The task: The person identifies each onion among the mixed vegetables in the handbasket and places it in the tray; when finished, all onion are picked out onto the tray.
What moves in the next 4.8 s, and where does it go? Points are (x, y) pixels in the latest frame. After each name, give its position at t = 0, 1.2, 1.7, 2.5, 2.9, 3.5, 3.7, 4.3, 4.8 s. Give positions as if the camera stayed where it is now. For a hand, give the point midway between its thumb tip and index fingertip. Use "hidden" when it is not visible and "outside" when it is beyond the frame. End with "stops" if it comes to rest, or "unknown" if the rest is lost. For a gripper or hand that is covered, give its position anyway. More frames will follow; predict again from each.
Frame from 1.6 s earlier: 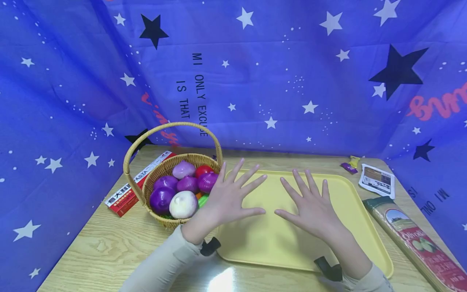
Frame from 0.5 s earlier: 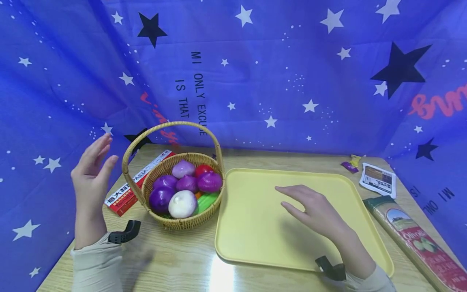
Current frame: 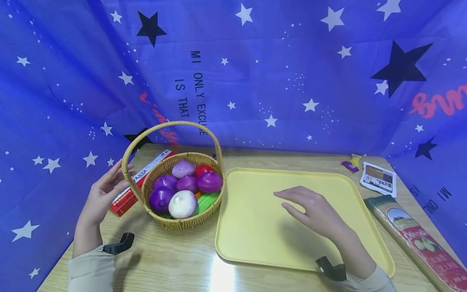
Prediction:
magenta-purple onion: (209, 182) (209, 182) (209, 182) (203, 182) (202, 183) (215, 174) (225, 169) (245, 168) (247, 173)
right hand: (285, 199) (250, 182) (217, 172) (211, 180) (211, 181) (222, 172) (231, 168) (250, 168) (251, 173)

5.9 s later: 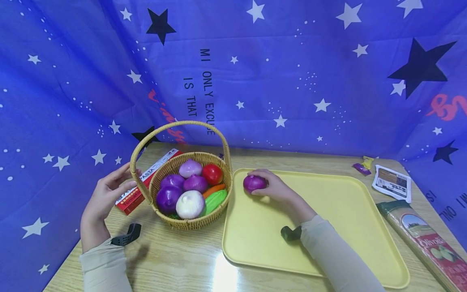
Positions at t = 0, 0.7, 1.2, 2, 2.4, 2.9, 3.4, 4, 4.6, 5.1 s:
white onion: (190, 204) (190, 204) (190, 204) (190, 204) (190, 204) (190, 204) (188, 206) (192, 198) (217, 183) (247, 173)
right hand: (258, 182) (259, 179) (257, 169) (222, 174) (203, 185) (195, 198) (194, 205) (198, 196) (224, 181) (251, 171)

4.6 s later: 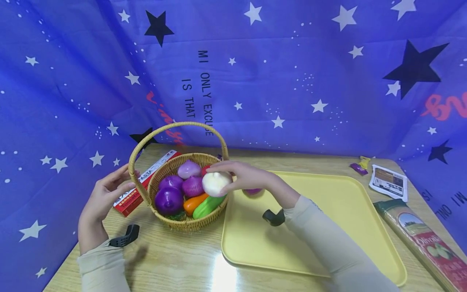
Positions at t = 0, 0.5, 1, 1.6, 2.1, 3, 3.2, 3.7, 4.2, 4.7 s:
white onion: (216, 183) (246, 173) (270, 169) (287, 175) (292, 182) (295, 185) stops
right hand: (222, 181) (250, 171) (273, 168) (290, 173) (295, 178) (300, 181) (299, 181) (301, 179) (304, 172) (301, 167)

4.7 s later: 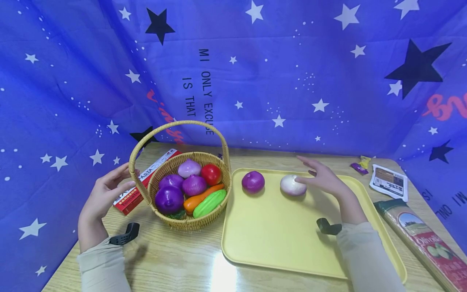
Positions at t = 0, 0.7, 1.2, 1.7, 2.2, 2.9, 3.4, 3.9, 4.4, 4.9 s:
large dark purple onion: (169, 200) (169, 200) (169, 200) (169, 200) (169, 200) (168, 201) (168, 201) (169, 202) (170, 199) (176, 183)
right hand: (302, 167) (280, 162) (250, 164) (207, 174) (178, 193) (177, 205) (176, 206) (176, 207) (176, 203) (183, 185)

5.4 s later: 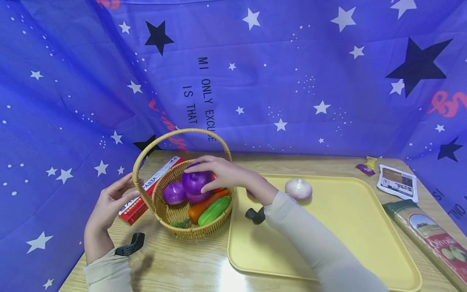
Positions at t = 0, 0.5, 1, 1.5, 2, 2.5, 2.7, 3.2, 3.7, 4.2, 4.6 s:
large dark purple onion: (197, 179) (216, 177) (241, 176) (271, 168) (291, 167) (299, 166) (303, 167) (306, 168) (311, 170) (323, 171) (332, 178)
right hand: (202, 181) (222, 178) (247, 177) (276, 168) (296, 167) (305, 165) (308, 167) (311, 167) (315, 169) (327, 170) (336, 175)

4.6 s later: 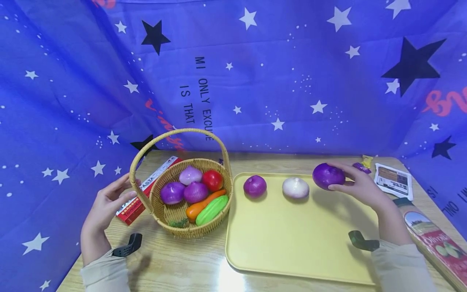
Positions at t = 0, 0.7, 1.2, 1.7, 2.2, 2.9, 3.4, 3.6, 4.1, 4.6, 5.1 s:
large dark purple onion: (328, 177) (338, 186) (338, 191) (339, 191) (337, 191) (333, 193) stops
right hand: (333, 173) (342, 182) (343, 186) (346, 187) (346, 187) (351, 178) (332, 167) (321, 163) (294, 160) (262, 158) (239, 161)

